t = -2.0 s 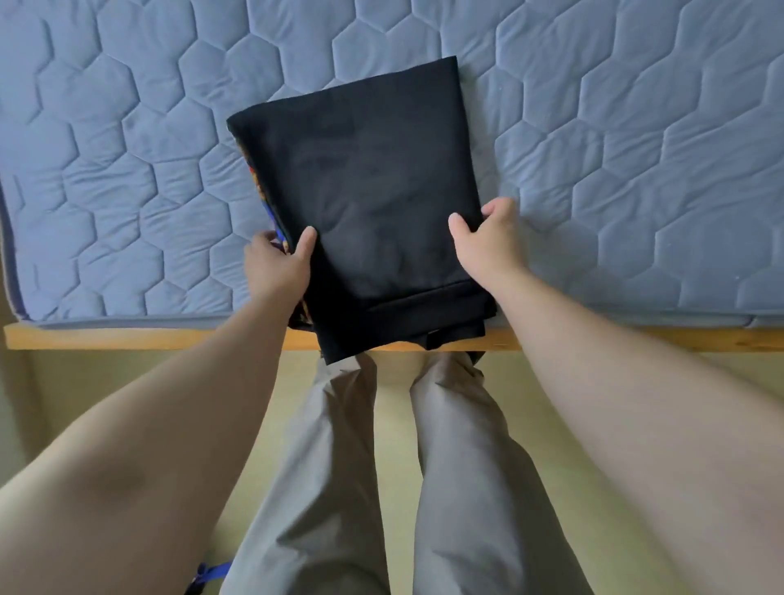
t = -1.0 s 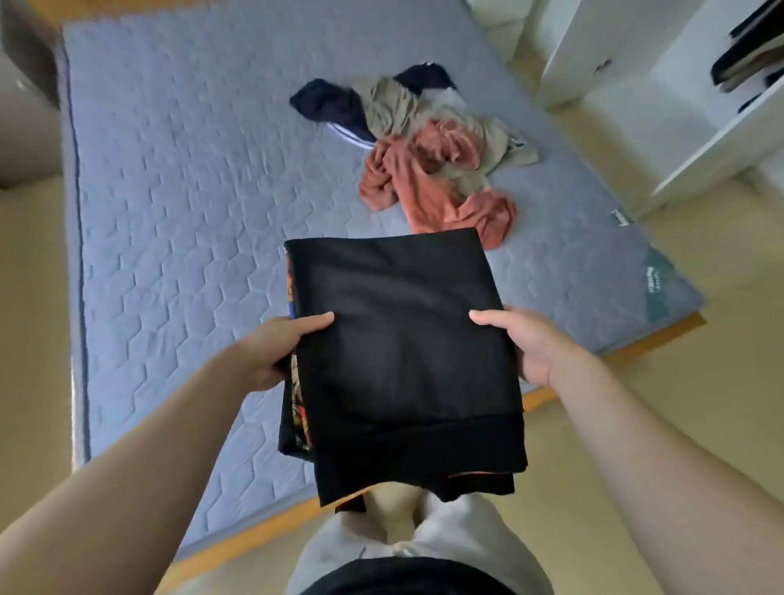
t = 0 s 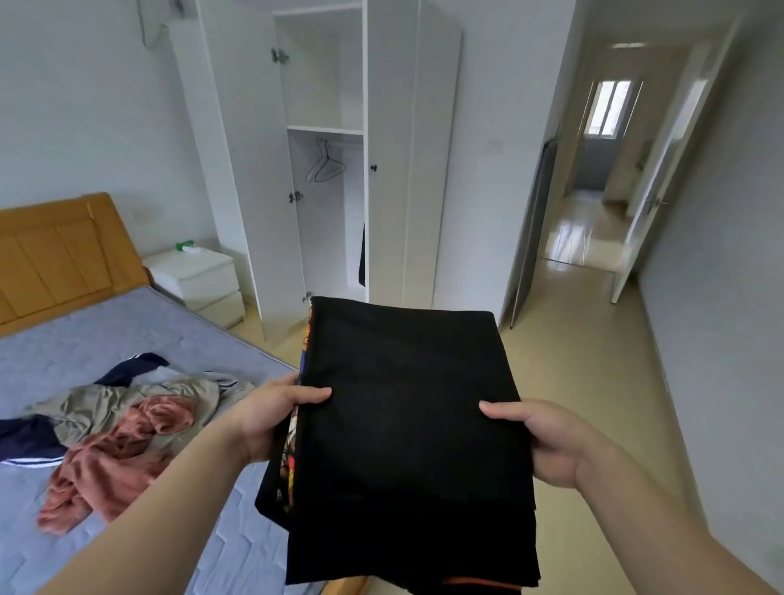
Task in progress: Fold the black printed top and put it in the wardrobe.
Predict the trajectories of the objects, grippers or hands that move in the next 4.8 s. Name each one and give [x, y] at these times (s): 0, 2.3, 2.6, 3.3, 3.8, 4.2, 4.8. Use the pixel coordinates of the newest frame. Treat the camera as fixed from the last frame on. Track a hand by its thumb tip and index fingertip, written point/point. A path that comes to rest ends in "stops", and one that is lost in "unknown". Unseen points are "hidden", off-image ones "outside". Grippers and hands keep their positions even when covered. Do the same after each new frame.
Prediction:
black printed top: [407, 439] [306, 220] [297, 220] [273, 195] [288, 195] [290, 179] [315, 112]
right hand: [479, 415]/[469, 414] [323, 199]/[317, 195] [304, 193]/[305, 193] [274, 184]/[275, 180] [290, 182]/[290, 187] [298, 164]/[297, 173] [300, 132]/[312, 111]

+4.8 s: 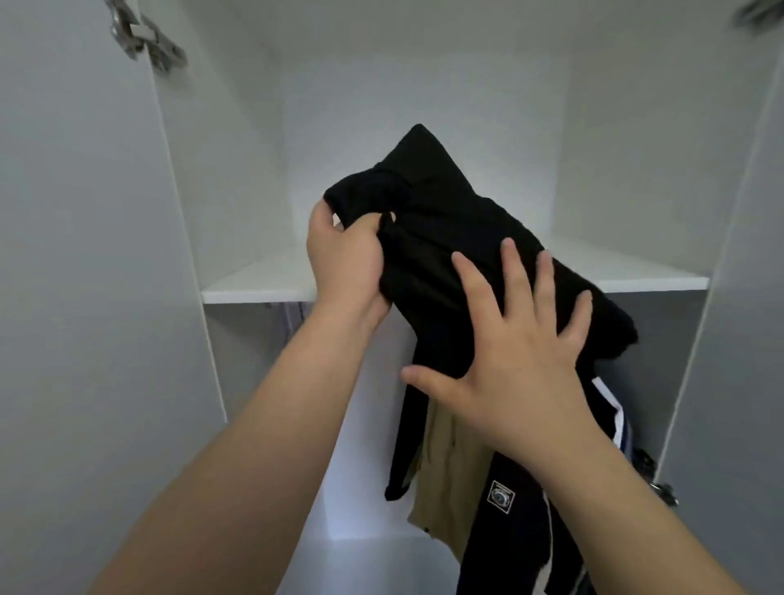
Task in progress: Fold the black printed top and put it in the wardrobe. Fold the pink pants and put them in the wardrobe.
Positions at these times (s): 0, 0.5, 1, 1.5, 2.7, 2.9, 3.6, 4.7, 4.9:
black printed top: [459, 252] [558, 235] [548, 228] [547, 230] [555, 221] [572, 221] [567, 196] hidden hidden
left hand: [387, 228]/[372, 193] [477, 221]/[465, 207] [491, 254]/[517, 221] [488, 241]/[526, 217] [535, 221]/[541, 214] [556, 210]/[556, 210] [727, 205]/[701, 219] unknown
right hand: [403, 368]/[459, 252] [562, 257]/[547, 236] [537, 244]/[532, 235] [563, 250]/[559, 224] [578, 218]/[582, 202] [623, 204]/[620, 211] outside unknown

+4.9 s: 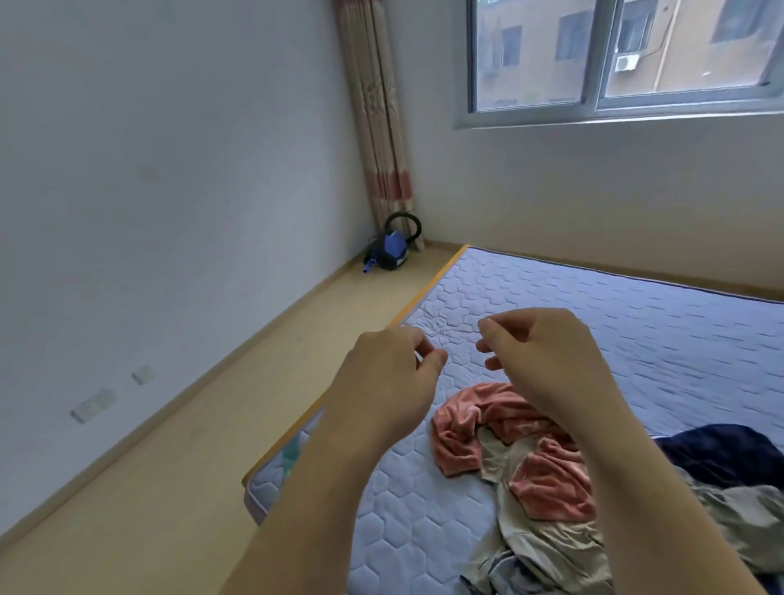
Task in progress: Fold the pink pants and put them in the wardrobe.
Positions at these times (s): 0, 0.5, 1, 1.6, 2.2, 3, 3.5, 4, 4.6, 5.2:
pink fleece pants: [508, 436] [508, 436] [508, 436] [508, 436] [487, 375] [218, 389] [178, 343] [236, 316] [174, 294] [254, 270]
left hand: [444, 346]/[435, 364] [498, 452]/[493, 465] [510, 519]/[514, 522] [446, 545]/[451, 546] [420, 505]/[426, 512] [270, 509]/[304, 514] [306, 409]/[313, 404] [250, 343]/[285, 327] [247, 263]/[258, 247] [236, 129]/[246, 124]
right hand: [485, 320]/[477, 342] [594, 419]/[583, 437] [594, 558]/[585, 564] [537, 506]/[528, 491] [499, 473]/[479, 487] [352, 434]/[338, 435] [307, 497]/[324, 482] [344, 367]/[352, 331] [267, 273]/[274, 259] [279, 227]/[274, 205]

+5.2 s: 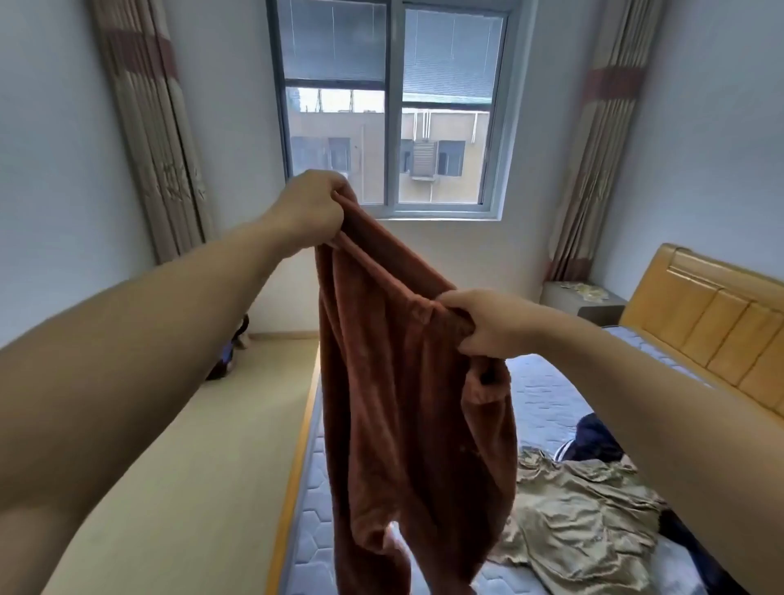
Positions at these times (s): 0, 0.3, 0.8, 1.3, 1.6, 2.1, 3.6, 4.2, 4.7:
pink fleece pants: [414, 417] [399, 393] [404, 354] [444, 365] [428, 364] [427, 354] [443, 329] [382, 329] [424, 352]
left hand: [328, 216]/[357, 211] [311, 190]/[333, 197] [273, 197]/[306, 204] [298, 224]/[337, 223] [294, 217]/[336, 225] [300, 217]/[322, 217] [450, 166]/[472, 170] [413, 185]/[407, 175] [386, 204]/[380, 191]
right hand: [459, 344]/[422, 316] [497, 319]/[474, 316] [492, 220]/[509, 224] [541, 248]/[562, 246] [540, 245]/[578, 252] [528, 228]/[562, 234] [453, 184]/[447, 170] [481, 297]/[459, 275] [472, 245]/[474, 237]

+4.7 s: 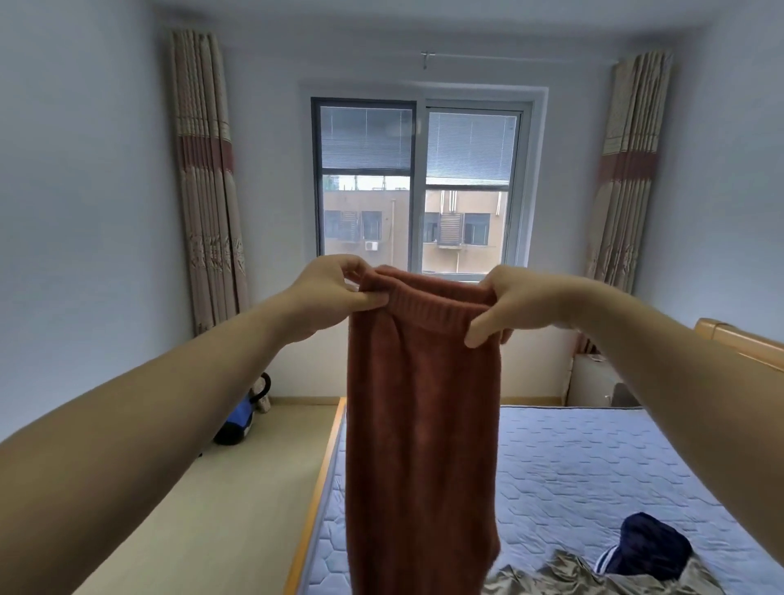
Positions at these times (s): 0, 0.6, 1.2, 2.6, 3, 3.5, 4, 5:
pink fleece pants: [423, 442] [451, 461] [419, 508] outside outside outside stops
left hand: [385, 296]/[379, 284] [399, 322]/[410, 317] [374, 374]/[376, 371] outside outside outside outside [359, 492]/[360, 499]
right hand: [465, 338]/[468, 330] [491, 359]/[468, 316] [450, 388]/[442, 377] outside outside outside outside outside

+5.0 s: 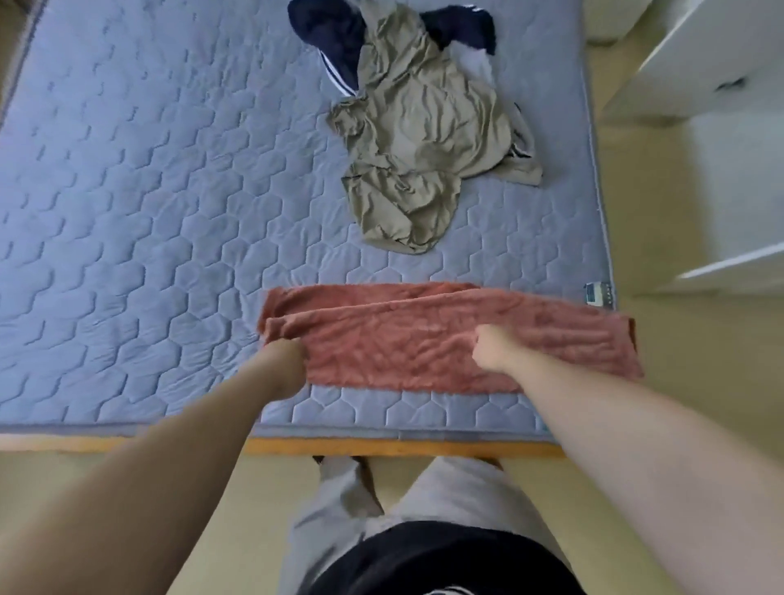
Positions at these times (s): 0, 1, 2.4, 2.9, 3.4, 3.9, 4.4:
pink fleece pants: [447, 337] [445, 345] [438, 321] [478, 326] [517, 326] [509, 334] [516, 333]
left hand: [298, 356]/[300, 354] [302, 321]/[293, 317] [303, 321]/[296, 312] [356, 354]/[354, 360] [483, 365]/[476, 358] [498, 369]/[483, 370] [533, 347]/[535, 332]
right hand: [483, 348]/[477, 351] [451, 304]/[446, 301] [318, 300]/[322, 311] [383, 304]/[393, 303] [577, 303]/[578, 299] [622, 334]/[621, 333] [618, 342]/[631, 336]

